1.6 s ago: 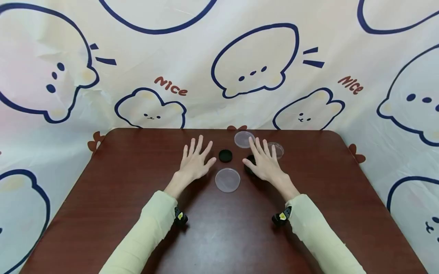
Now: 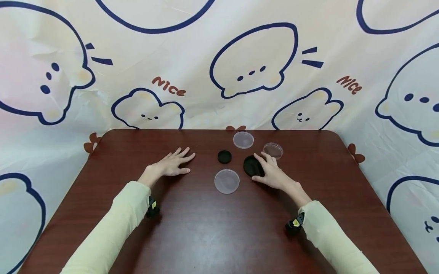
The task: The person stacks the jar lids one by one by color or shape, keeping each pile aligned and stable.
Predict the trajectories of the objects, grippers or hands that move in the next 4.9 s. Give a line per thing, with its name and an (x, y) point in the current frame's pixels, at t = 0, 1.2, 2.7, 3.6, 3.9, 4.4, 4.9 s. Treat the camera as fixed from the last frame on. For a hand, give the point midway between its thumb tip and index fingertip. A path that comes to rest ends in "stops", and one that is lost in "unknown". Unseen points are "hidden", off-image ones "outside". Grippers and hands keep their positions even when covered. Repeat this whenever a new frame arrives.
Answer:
large black lid: (254, 166) (257, 168) (264, 185) stops
right hand: (249, 165) (253, 166) (262, 182) (235, 155) (224, 156) (219, 156) (224, 156)

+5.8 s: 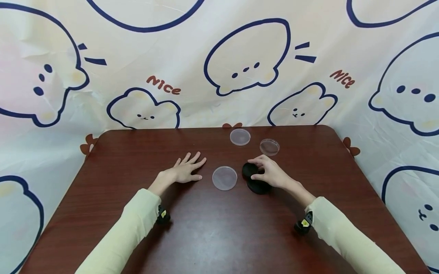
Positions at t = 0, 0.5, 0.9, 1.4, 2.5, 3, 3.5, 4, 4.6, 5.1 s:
small black lid: (250, 171) (257, 178) (260, 179) (260, 180) hidden hidden (259, 180) stops
large frosted plastic lid: (224, 178) (224, 178) (224, 178) (224, 178) (224, 178) (224, 179) (222, 185) stops
right hand: (245, 169) (252, 177) (256, 178) (255, 179) (227, 176) (221, 179) (218, 184) (218, 187) (228, 168) (235, 143)

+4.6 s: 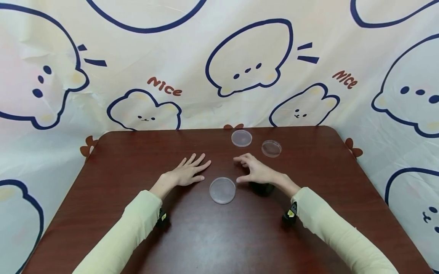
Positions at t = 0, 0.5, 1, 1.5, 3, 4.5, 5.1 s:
frosted plastic lid: (241, 139) (241, 139) (240, 138) (240, 138) (227, 169) (223, 188) (222, 189)
right hand: (230, 170) (236, 145) (236, 138) (236, 138) (224, 169) (219, 188) (230, 174)

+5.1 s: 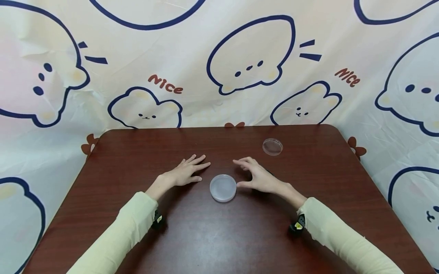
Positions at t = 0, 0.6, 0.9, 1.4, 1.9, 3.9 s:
clear transparent lid: (272, 147) (272, 147) (273, 147) (273, 147) (271, 149) (223, 187)
right hand: (231, 173) (264, 147) (269, 146) (270, 146) (266, 148) (218, 186)

